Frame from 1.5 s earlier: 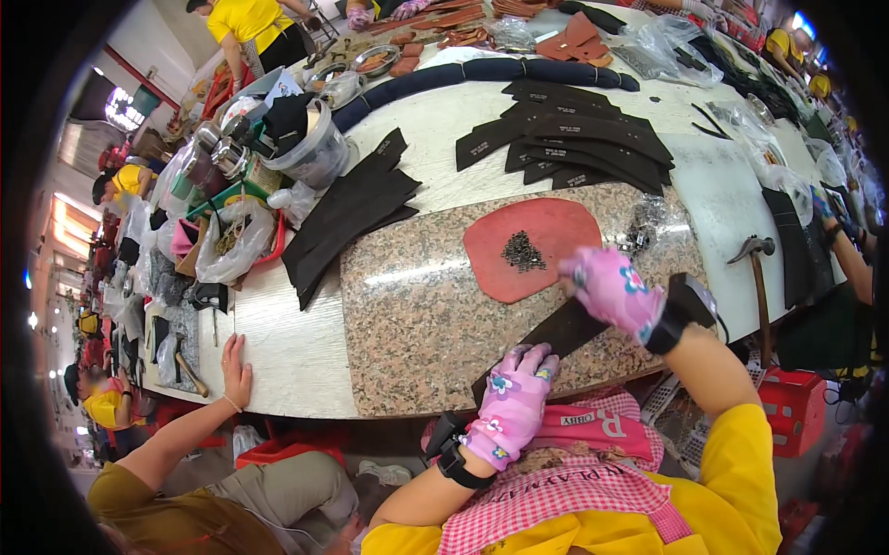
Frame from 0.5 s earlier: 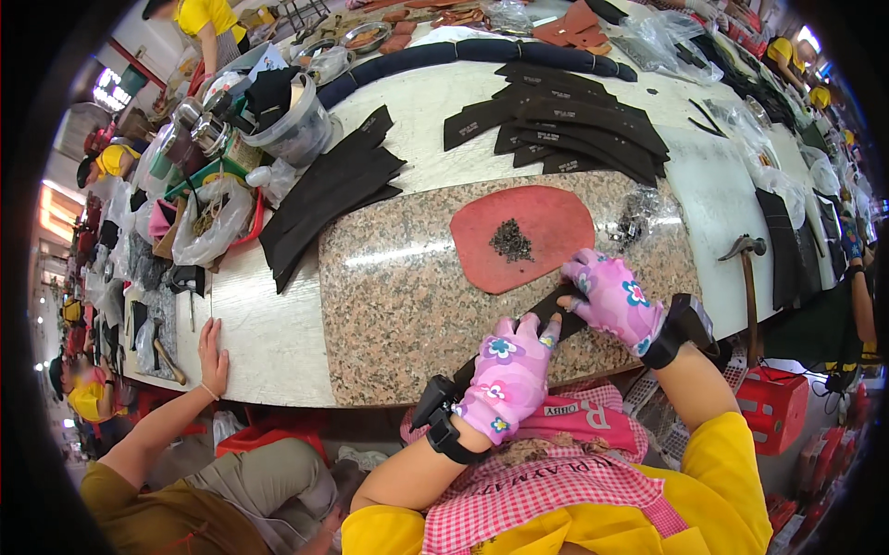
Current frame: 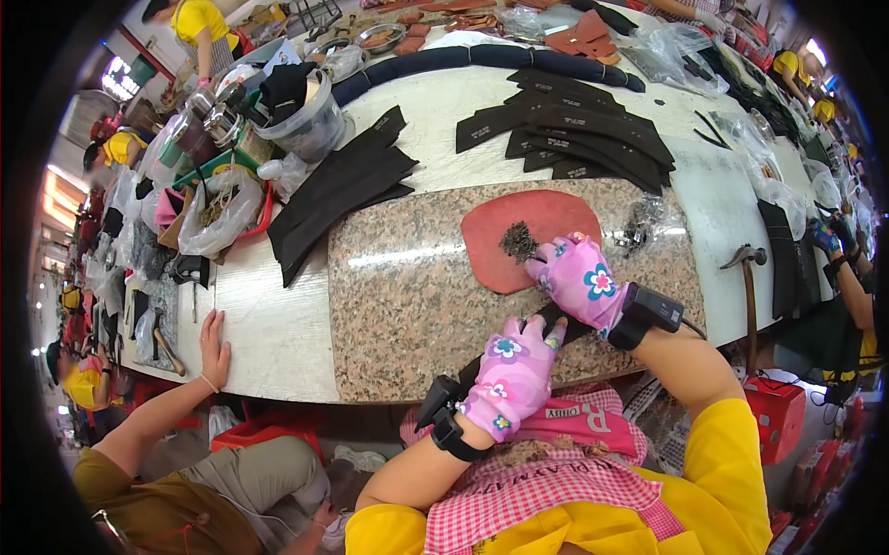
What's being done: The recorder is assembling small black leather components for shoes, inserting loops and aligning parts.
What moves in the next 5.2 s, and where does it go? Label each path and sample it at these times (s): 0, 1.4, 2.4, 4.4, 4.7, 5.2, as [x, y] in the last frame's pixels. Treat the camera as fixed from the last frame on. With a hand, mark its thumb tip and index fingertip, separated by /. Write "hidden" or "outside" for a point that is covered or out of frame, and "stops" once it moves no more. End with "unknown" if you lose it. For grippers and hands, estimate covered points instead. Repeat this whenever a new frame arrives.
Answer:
claw hammer with wooden handle: [750, 284] [750, 284] [750, 284] [751, 281] [696, 301] [616, 339]
left hand: [542, 367]/[559, 321] [538, 373]/[551, 332] [537, 370]/[549, 331] [528, 370]/[538, 336] stops
right hand: [542, 276]/[536, 268] [555, 283]/[554, 273] [551, 262]/[550, 255] [745, 297]/[757, 296] [677, 332]/[691, 301] [622, 371]/[623, 348]

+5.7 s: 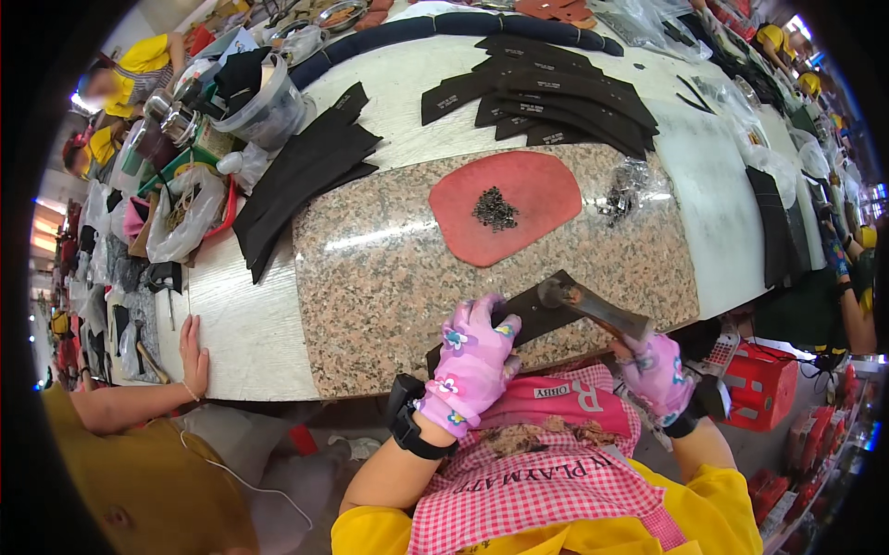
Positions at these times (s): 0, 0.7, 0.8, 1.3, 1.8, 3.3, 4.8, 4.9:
claw hammer with wooden handle: [604, 314] [624, 330] [591, 323] [618, 331] [724, 238] [717, 242] stops
black leather strip: [520, 316] [518, 312] [519, 312] [532, 304] [549, 307] [574, 98] stops
black leather strip: hidden hidden hidden hidden hidden [473, 187] [485, 307] [485, 314]
left hand: [508, 357]/[514, 320] [508, 356]/[514, 319] [508, 355]/[515, 318] [514, 353]/[520, 313] [516, 377]/[528, 327] [449, 275]/[417, 244] [411, 286]/[402, 257] [395, 287]/[387, 259]
right hand: [616, 349]/[615, 324] [614, 349]/[614, 320] [612, 353]/[606, 321] [623, 348]/[623, 326] [724, 259]/[727, 241] [564, 226]/[566, 213] [547, 294]/[541, 280] [542, 298]/[539, 285]

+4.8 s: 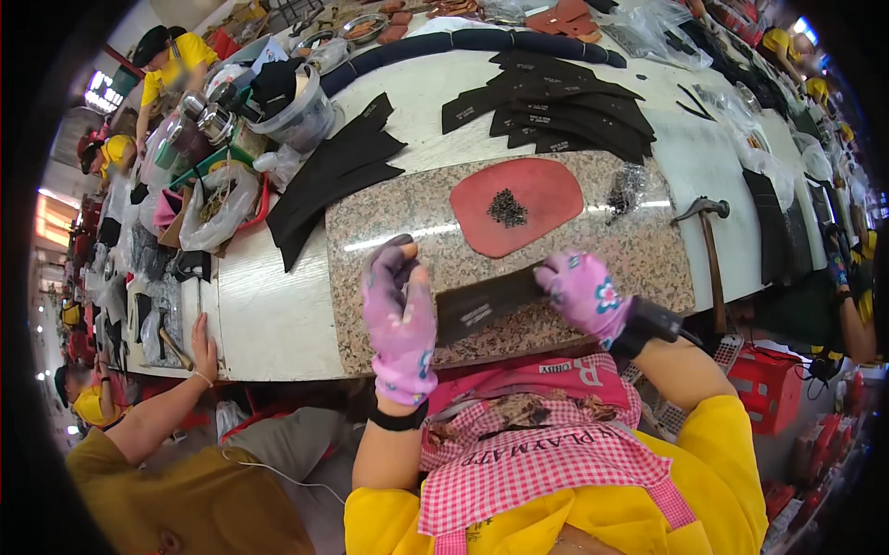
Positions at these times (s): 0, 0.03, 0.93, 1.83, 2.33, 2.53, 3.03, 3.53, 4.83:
black leather strip: [495, 300] [495, 306] [522, 296] [521, 295] [523, 294] stops
left hand: [432, 276]/[425, 251] [419, 276]/[413, 252] [514, 334]/[529, 300] [517, 330]/[531, 296] [518, 329]/[531, 299] [517, 328]/[533, 298] [520, 330]/[531, 299] stops
right hand: [549, 289]/[543, 276] [545, 293]/[542, 281] [536, 240]/[537, 227] [552, 289]/[549, 272] [555, 289]/[551, 279] [550, 275]/[539, 264] [541, 233]/[540, 226] [529, 232]/[527, 219] [564, 263]/[566, 251]

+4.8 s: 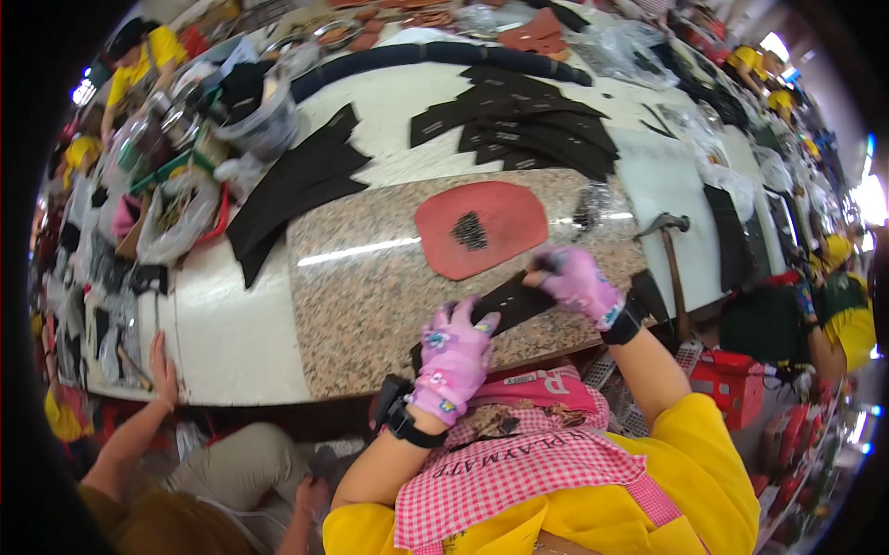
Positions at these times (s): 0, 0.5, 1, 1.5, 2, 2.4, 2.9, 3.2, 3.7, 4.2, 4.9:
claw hammer with wooden handle: [671, 255] [675, 247] [563, 321] [584, 320] [573, 320] [560, 328] [562, 328] [664, 271] stops
black leather strip: [497, 308] [504, 323] [498, 324] [498, 325] [497, 326] [500, 329] [499, 324] [503, 334] [537, 220] [543, 126] [543, 126]
black leather strip: [299, 187] [299, 187] [299, 187] [299, 187] [299, 187] [299, 187] [299, 187] [299, 187] [294, 189] [291, 191] [496, 315]
left hand: [486, 344]/[494, 317] [492, 358]/[494, 332] [495, 363]/[495, 332] [494, 363]/[495, 332] [493, 361]/[496, 331] [494, 363]/[491, 333] [493, 358]/[490, 329] [490, 368]/[489, 340] [421, 281]/[416, 257] [250, 237]/[252, 221] [477, 368]/[432, 308]
right hand: [532, 278]/[533, 266] [666, 272]/[674, 263] [584, 353]/[582, 333] [589, 353]/[589, 335] [592, 351]/[590, 333] [580, 356]/[575, 339] [580, 357]/[574, 337] [670, 304]/[679, 281] [616, 192]/[609, 173] [610, 215]/[606, 210] [582, 249]/[578, 233]

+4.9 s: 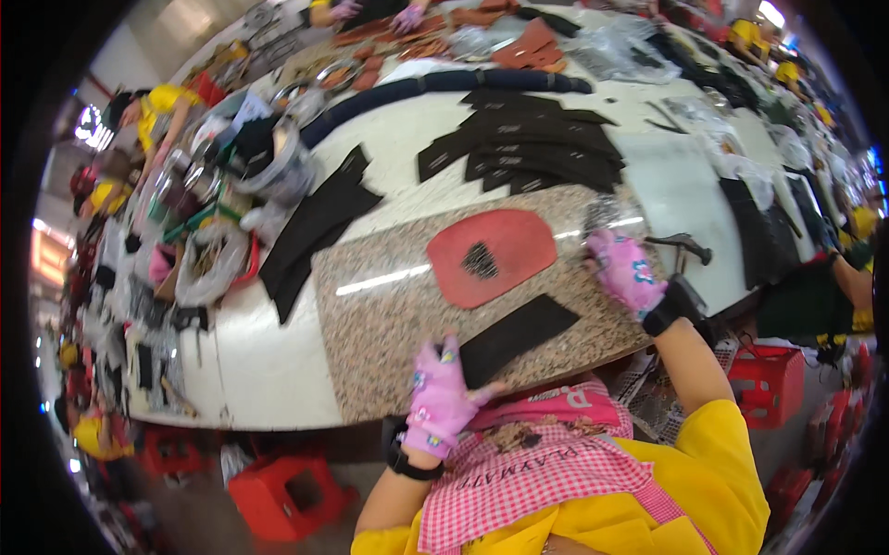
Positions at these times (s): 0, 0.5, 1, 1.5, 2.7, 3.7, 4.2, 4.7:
black leather strip: [511, 337] [527, 317] [522, 303] [515, 310] [540, 317] [555, 288] [471, 345] [494, 350]
left hand: [497, 388]/[450, 335] [515, 368]/[494, 344] [512, 369]/[492, 344] [513, 374]/[499, 352] [526, 377]/[515, 359] [541, 332]/[528, 295] unknown
right hand: [595, 263]/[588, 248] [529, 353]/[525, 341] [526, 363]/[527, 352] [525, 365]/[526, 346] [540, 368]/[544, 353] [543, 303]/[538, 286] [524, 341]/[518, 315] [513, 276]/[509, 270]

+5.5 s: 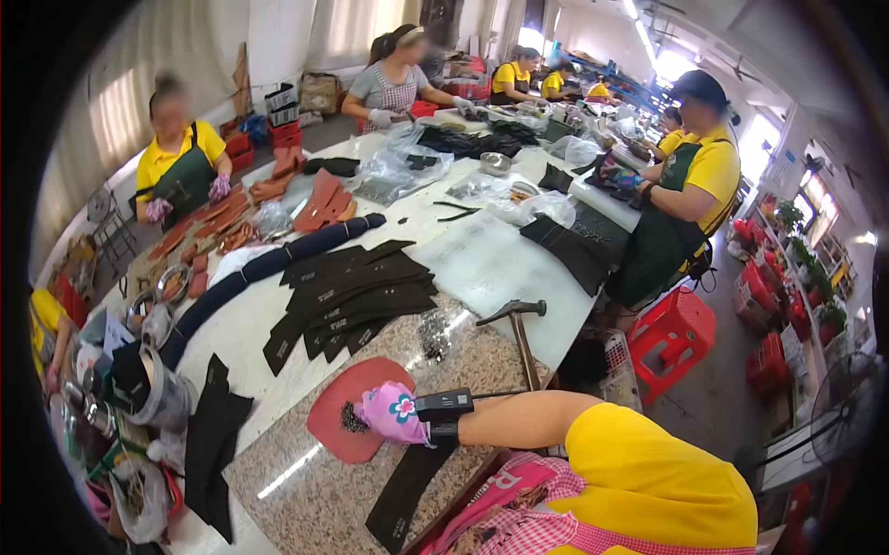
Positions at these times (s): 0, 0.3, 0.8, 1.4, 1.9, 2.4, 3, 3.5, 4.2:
black leather strip: [407, 486] [407, 486] [418, 469] [423, 468] [424, 470] [428, 462] [424, 466] [425, 469] [433, 463]
left hand: outside [435, 517]/[421, 504] [432, 496]/[426, 474] [434, 496]/[427, 473] [436, 495]/[428, 473] [434, 496]/[428, 475] [437, 497]/[429, 475] stops
right hand: [372, 411]/[371, 405] [404, 445]/[390, 431] [452, 458]/[442, 450] [444, 450]/[436, 441] [437, 443]/[432, 438] [397, 413]/[393, 406] [445, 456]/[436, 450] [433, 452]/[422, 447] [544, 342]/[551, 328]

